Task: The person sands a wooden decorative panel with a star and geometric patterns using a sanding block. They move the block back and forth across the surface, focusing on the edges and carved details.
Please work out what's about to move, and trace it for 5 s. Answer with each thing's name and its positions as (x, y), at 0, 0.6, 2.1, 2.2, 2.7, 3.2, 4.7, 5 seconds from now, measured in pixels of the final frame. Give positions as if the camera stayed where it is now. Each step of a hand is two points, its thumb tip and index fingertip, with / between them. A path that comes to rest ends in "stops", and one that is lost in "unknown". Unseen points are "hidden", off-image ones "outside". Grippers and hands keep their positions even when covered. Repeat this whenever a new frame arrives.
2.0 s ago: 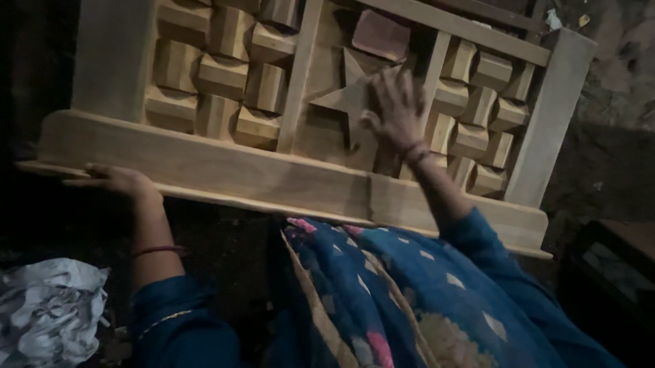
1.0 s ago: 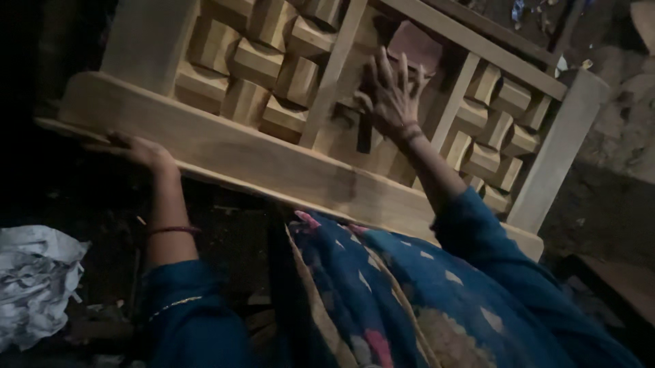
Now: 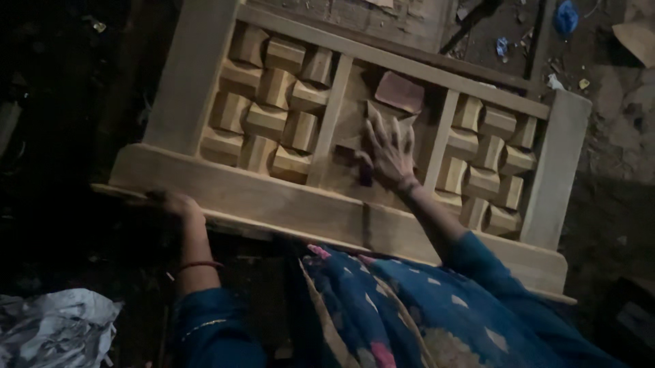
worn reddish-brown sandpaper piece: (389, 133) (380, 127) (383, 153) (367, 152) (381, 157) (414, 145) (394, 120) (394, 165)
left hand: (157, 181)/(142, 184) (152, 182)/(127, 194) (149, 190)/(119, 208) (146, 190)/(119, 207) (147, 188)/(120, 204) (147, 190)/(122, 204) (154, 196)/(129, 210) (154, 194)/(130, 207)
right hand: (359, 154)/(370, 122) (351, 149)/(364, 117) (353, 180)/(365, 144) (341, 182)/(349, 146) (353, 187)/(362, 150) (384, 169)/(406, 133) (362, 143)/(373, 111) (371, 192)/(381, 157)

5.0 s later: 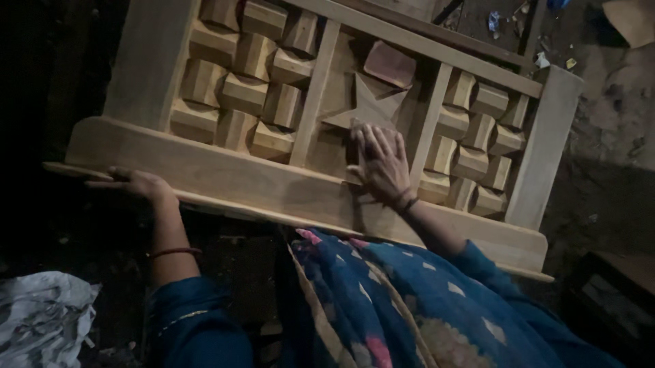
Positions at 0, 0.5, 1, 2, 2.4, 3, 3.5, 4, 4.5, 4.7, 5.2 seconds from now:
worn reddish-brown sandpaper piece: (376, 139) (380, 135) (379, 146) (382, 121) (375, 115) (379, 81) (380, 88) (412, 99) (403, 109) (379, 156) (377, 147)
left hand: (110, 169)/(83, 184) (113, 171)/(85, 187) (118, 171)/(88, 187) (125, 173)/(97, 189) (121, 176)/(95, 191) (125, 175)/(95, 194) (119, 173)/(92, 190) (112, 172)/(83, 190) (111, 171)/(75, 188) (108, 164)/(71, 182) (113, 167)/(79, 181)
right hand: (350, 167)/(362, 129) (350, 165)/(369, 127) (360, 180)/(363, 144) (356, 153)/(365, 115) (348, 150)/(353, 113) (339, 113)/(354, 74) (338, 117)/(357, 80) (373, 113)/(398, 84) (359, 125)/(391, 95) (339, 182)/(361, 146) (342, 175)/(359, 138)

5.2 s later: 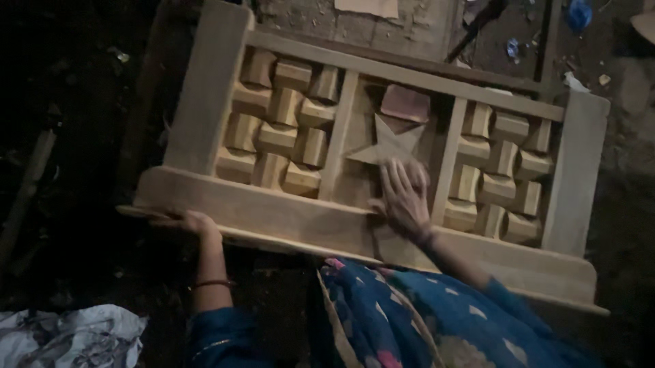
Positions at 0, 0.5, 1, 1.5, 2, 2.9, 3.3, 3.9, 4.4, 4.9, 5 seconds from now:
worn reddish-brown sandpaper piece: (404, 173) (397, 152) (395, 136) (408, 149) (423, 170) (426, 162) (416, 148) (402, 144) (405, 143) (389, 156) (418, 158)
left hand: (176, 205)/(150, 217) (175, 206)/(144, 225) (185, 207)/(148, 223) (176, 207)/(152, 224) (184, 210)/(182, 206) (187, 212)/(175, 217) (190, 215)/(170, 221) (195, 213)/(173, 220) stops
right hand: (372, 201)/(386, 165) (365, 179)/(378, 147) (359, 163)/(373, 131) (373, 169)/(390, 139) (392, 190)/(411, 160) (394, 178)/(411, 143) (386, 175)/(402, 141) (369, 169)/(384, 136) (375, 166)/(385, 135) (364, 184)/(372, 151) (388, 178)/(399, 142)

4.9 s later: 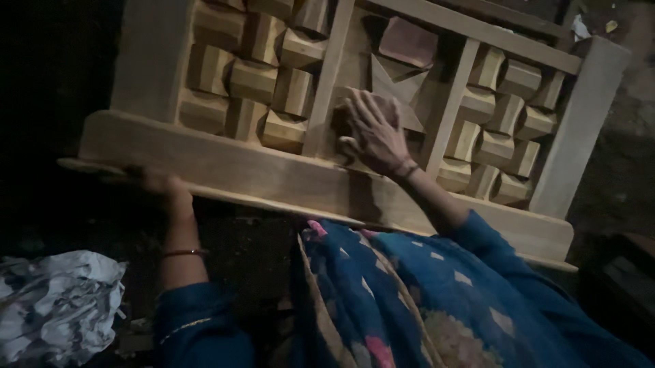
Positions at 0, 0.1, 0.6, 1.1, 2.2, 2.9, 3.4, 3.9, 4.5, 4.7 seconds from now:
worn reddish-brown sandpaper piece: (372, 109) (404, 115) (404, 114) (388, 98) (382, 95) (388, 109) (394, 104) (392, 90) (383, 91) (377, 113)
left hand: (147, 162)/(114, 169) (147, 160)/(114, 168) (146, 161)/(111, 170) (132, 162)/(100, 181) (130, 161)/(100, 178) (135, 161)/(103, 178) (146, 157)/(136, 160) (150, 161)/(154, 160) (161, 163)/(124, 181) (163, 161)/(148, 177)
right hand: (342, 141)/(353, 102) (370, 135)/(385, 94) (368, 131)/(392, 97) (355, 114)/(370, 81) (349, 116)/(363, 78) (354, 129)/(369, 94) (358, 126)/(375, 89) (360, 116)/(374, 79) (359, 113)/(366, 77) (367, 126)/(362, 102)

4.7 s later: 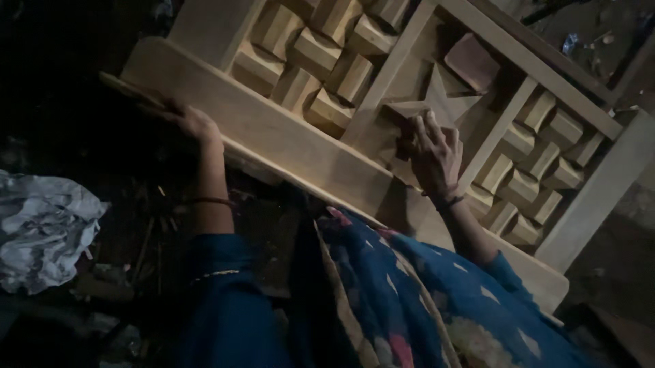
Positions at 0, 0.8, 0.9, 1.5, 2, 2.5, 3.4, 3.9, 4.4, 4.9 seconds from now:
worn reddish-brown sandpaper piece: (428, 133) (355, 151) (355, 152) (351, 151) (356, 158) (412, 188) (361, 165) (432, 196) (410, 181) (395, 171)
left hand: (182, 102)/(158, 114) (188, 101)/(165, 101) (188, 100)/(165, 100) (191, 98)/(177, 94) (188, 97)/(188, 93) (187, 94)/(181, 88) (193, 104)/(189, 106) (187, 98)/(184, 94) (186, 96)/(184, 92) (178, 101)/(181, 102)
right hand: (413, 142)/(417, 117) (362, 151)/(348, 148) (364, 158)/(349, 152) (354, 156)/(342, 153) (365, 171)/(354, 162) (409, 209)/(400, 200) (358, 186)/(356, 154) (435, 200)/(421, 194) (409, 195)/(407, 171) (393, 191)/(393, 160)

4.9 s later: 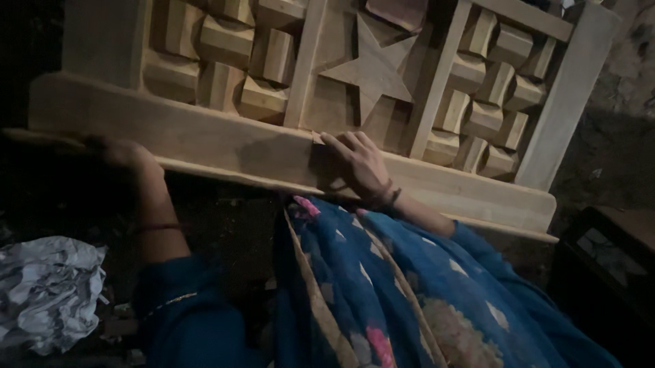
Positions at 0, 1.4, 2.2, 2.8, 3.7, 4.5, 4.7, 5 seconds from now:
worn reddish-brown sandpaper piece: (333, 144) (412, 154) (435, 66) (432, 64) (442, 33) hidden hidden hidden
left hand: (103, 135)/(109, 134) (107, 128)/(91, 123) (116, 133)/(109, 125) (102, 131)/(94, 130) (109, 143)/(94, 152) (108, 141)/(84, 158) (105, 139)/(77, 157) (106, 139)/(75, 157)
right hand: (339, 164)/(326, 133) (423, 152)/(409, 156) (442, 77)/(428, 80) (442, 67)/(429, 79) (437, 55)/(450, 22) outside unknown

